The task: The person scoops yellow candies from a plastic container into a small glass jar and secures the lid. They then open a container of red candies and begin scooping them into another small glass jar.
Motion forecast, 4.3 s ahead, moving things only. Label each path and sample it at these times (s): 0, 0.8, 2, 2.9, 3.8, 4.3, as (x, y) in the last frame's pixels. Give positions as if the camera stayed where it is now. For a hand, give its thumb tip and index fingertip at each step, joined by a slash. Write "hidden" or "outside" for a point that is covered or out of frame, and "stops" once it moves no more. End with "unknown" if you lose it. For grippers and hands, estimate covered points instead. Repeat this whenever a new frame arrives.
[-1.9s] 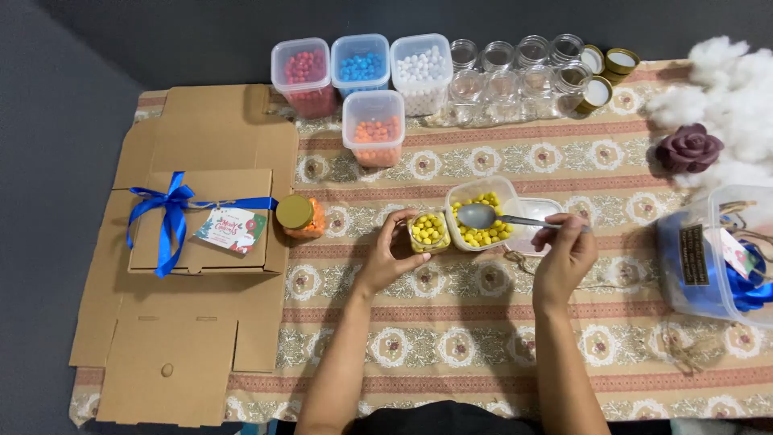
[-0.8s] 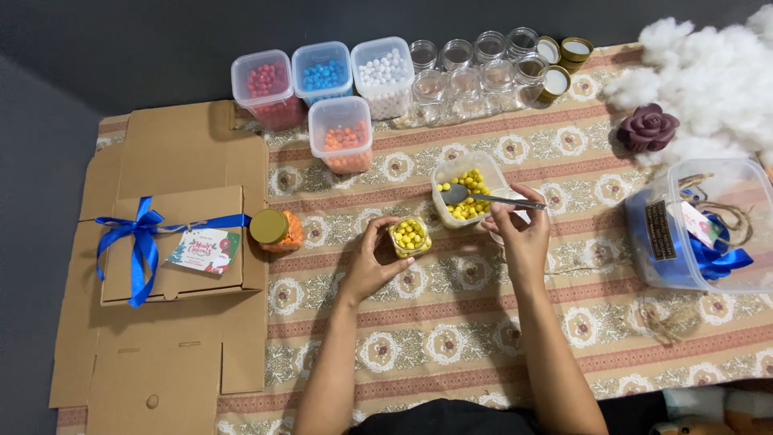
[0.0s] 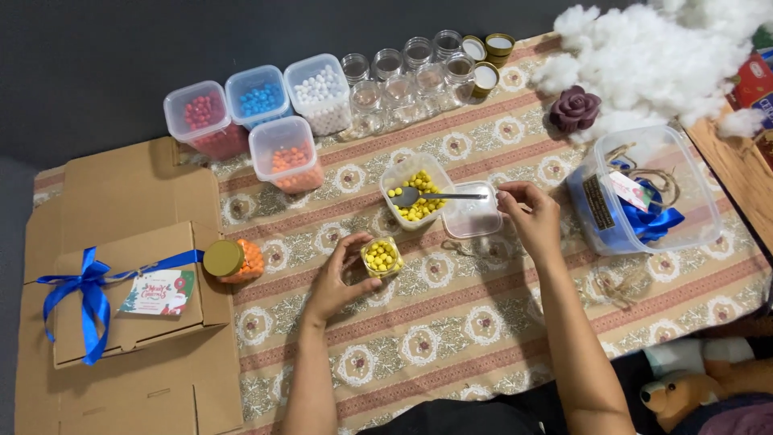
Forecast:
gold metal jar lid: (486, 77) (486, 77) (491, 200) (433, 253) (424, 255) (424, 255)
white round jar seal liner: (486, 76) (486, 76) (491, 198) (447, 258) (384, 258) (374, 259)
left hand: (383, 292)/(365, 242) (381, 293)/(369, 248) (387, 290)/(373, 245) (364, 261)/(360, 241) (378, 298)/(370, 251) (343, 270)/(349, 252)
right hand: (499, 194)/(500, 187) (476, 141)/(482, 129) (477, 218)/(484, 186) (422, 277)/(435, 245) (374, 272)/(373, 243) (369, 268)/(370, 234)

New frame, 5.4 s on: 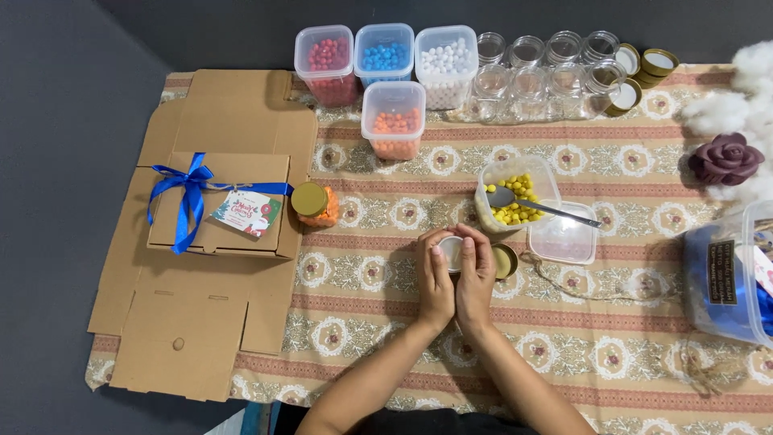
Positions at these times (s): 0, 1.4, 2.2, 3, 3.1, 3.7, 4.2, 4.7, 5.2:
small glass jar of yellow candies: (452, 255) (448, 253) (434, 271) (427, 274) stops
gold metal jar lid: (502, 261) (497, 263) (492, 265) (465, 283) (462, 281) (468, 275) (460, 275) stops
left hand: (441, 244)/(456, 238) (447, 289)/(435, 232) (439, 300)/(433, 250) (438, 312)/(432, 251) (437, 312)/(432, 251) (438, 307)/(431, 250) (434, 307)/(428, 250) stops
right hand: (468, 239)/(459, 224) (480, 282)/(503, 244) (482, 280)/(492, 245) (467, 303)/(453, 273) (465, 304)/(458, 265) (506, 255)/(475, 272) (458, 283)/(466, 270) (459, 280)/(467, 269) (466, 268)/(464, 257)

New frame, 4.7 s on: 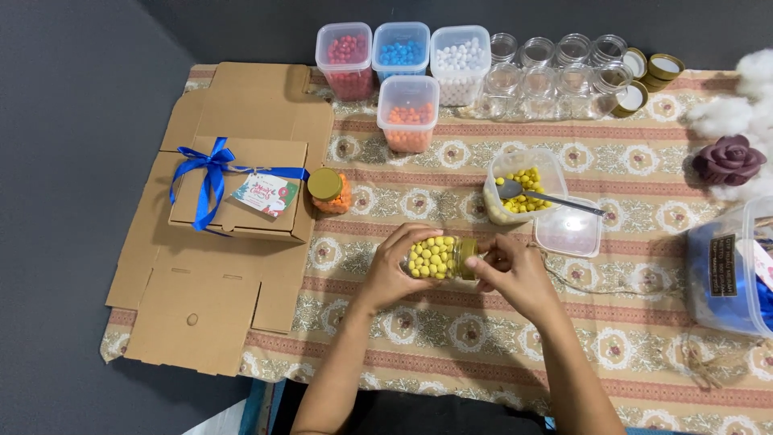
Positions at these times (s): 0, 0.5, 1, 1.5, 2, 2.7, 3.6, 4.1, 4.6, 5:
metal spoon: (543, 197) (543, 197) (543, 197) (543, 197) (543, 197) (543, 197) (543, 197) (567, 203) (661, 229) (658, 236)
small glass jar of yellow candies: (436, 257) (434, 254) (425, 253) (419, 249) (412, 245) (358, 192) (365, 192) stops
gold metal jar lid: (467, 257) (464, 254) (453, 251) (447, 248) (431, 233) (357, 183) stops
left hand: (440, 286)/(439, 233) (437, 284)/(434, 233) (427, 280)/(424, 231) (425, 278)/(418, 228) (421, 276)/(404, 227) (304, 229)/(308, 207) (344, 226)/(337, 213) (366, 229)/(364, 217) (406, 223)/(406, 214) (401, 223)/(402, 213)
right hand: (466, 262)/(474, 254) (474, 250)/(471, 242) (440, 279)/(455, 219) (438, 279)/(443, 222) (423, 272)/(436, 221) (355, 212)/(370, 171) (555, 239)/(556, 257) (579, 221)/(563, 206) (615, 278)/(611, 255) (580, 300)/(576, 269)

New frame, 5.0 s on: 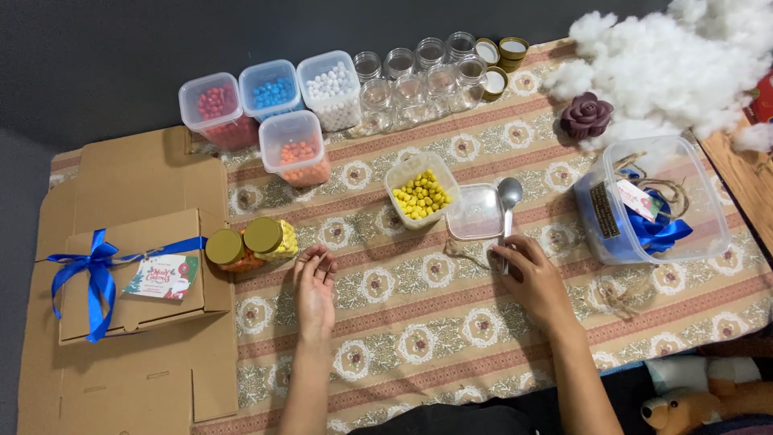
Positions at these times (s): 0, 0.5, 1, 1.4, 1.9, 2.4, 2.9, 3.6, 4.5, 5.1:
metal spoon: (507, 222) (512, 206) stops
plastic tub of yellow candies: (423, 192) (423, 192) (423, 192) (423, 192) (421, 193) (423, 193) (423, 193) (421, 194) (418, 195) (402, 198)
clear plastic lid of the yellow candy tub: (475, 213) (477, 210) (492, 192) (461, 177) (423, 187) (436, 180) (421, 183) (419, 185) (417, 188) (403, 191)
left hand: (316, 260)/(315, 249) (344, 243)/(347, 234) (374, 223)/(378, 211) (383, 202)/(380, 179) (410, 211)/(399, 181) (400, 202)/(392, 173) (424, 214)/(387, 173) (391, 196)/(378, 167) (384, 167)/(395, 165) (256, 204)/(254, 187)
right hand: (503, 276)/(490, 250) (476, 246)/(471, 240) (506, 222)/(507, 221) (504, 174)/(492, 170) (448, 177)/(464, 151) (465, 188)/(465, 166) (455, 191)/(459, 174) (453, 183)/(450, 161) (434, 160)/(432, 157) (419, 229)/(418, 160)

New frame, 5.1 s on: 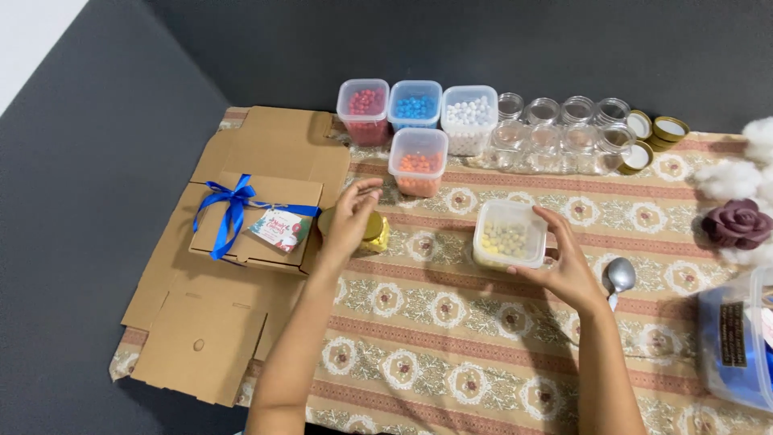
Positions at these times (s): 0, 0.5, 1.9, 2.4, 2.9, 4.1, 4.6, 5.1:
plastic tub of yellow candies: (506, 239) (469, 239) (423, 184) (360, 100) (362, 119) stops
clear plastic lid of the yellow candy tub: (511, 233) (473, 232) (439, 170) (357, 83) (359, 109) (365, 112) stops
plastic tub of red candies: (365, 114) (365, 114) (367, 169) (368, 167) (368, 167) (401, 163) (492, 267) (490, 267)
clear plastic lid of the red candy tub: (364, 99) (364, 99) (364, 159) (366, 158) (366, 159) (399, 154) (494, 263) (494, 263)
left hand: (378, 198)/(382, 183) (338, 118)/(341, 117) (346, 173)/(343, 172) (347, 171)/(338, 159) (347, 172)/(338, 160) (362, 178)/(356, 151) (472, 304)/(460, 255) (484, 306)/(470, 237)
right hand: (514, 274)/(537, 209) (484, 256)/(499, 200) (464, 170)/(458, 153) (380, 81)/(385, 74) (382, 106)/(384, 95) (414, 208)/(419, 120) (501, 309)/(520, 245) (516, 306)/(499, 289)

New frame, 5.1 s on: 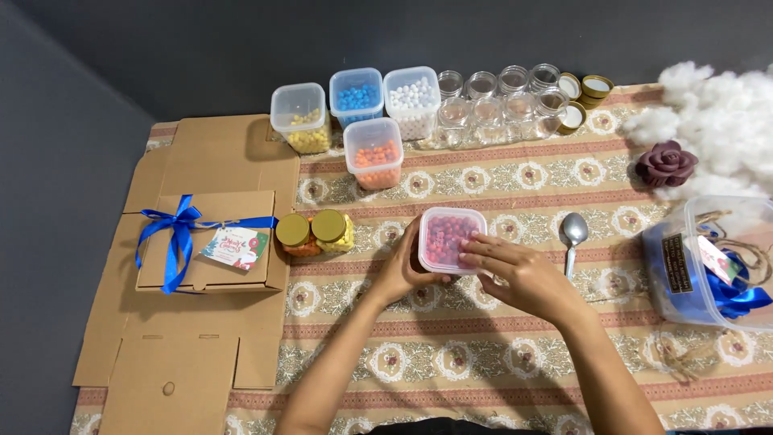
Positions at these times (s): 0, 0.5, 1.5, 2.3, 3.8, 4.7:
metal spoon: (571, 249) (571, 249) (571, 249) (571, 249) (570, 262) (536, 227)
plastic tub of red candies: (451, 244) (451, 245) (480, 232) stops
clear plastic lid of the red candy tub: (453, 239) (466, 221) (531, 242) stops
small empty glass jar: (548, 110) (548, 110) (548, 110) (569, 122) (413, 248) (413, 246)
left hand: (450, 284)/(426, 218) (453, 283)/(429, 213) (461, 270)/(427, 210) (423, 243)/(421, 223) (429, 272)/(407, 233) (429, 271)/(407, 228)
right hand: (480, 277)/(461, 265) (497, 247)/(485, 238) (546, 220)/(550, 213) (563, 136)/(570, 132) (555, 297)/(571, 293) (598, 238)/(580, 237)

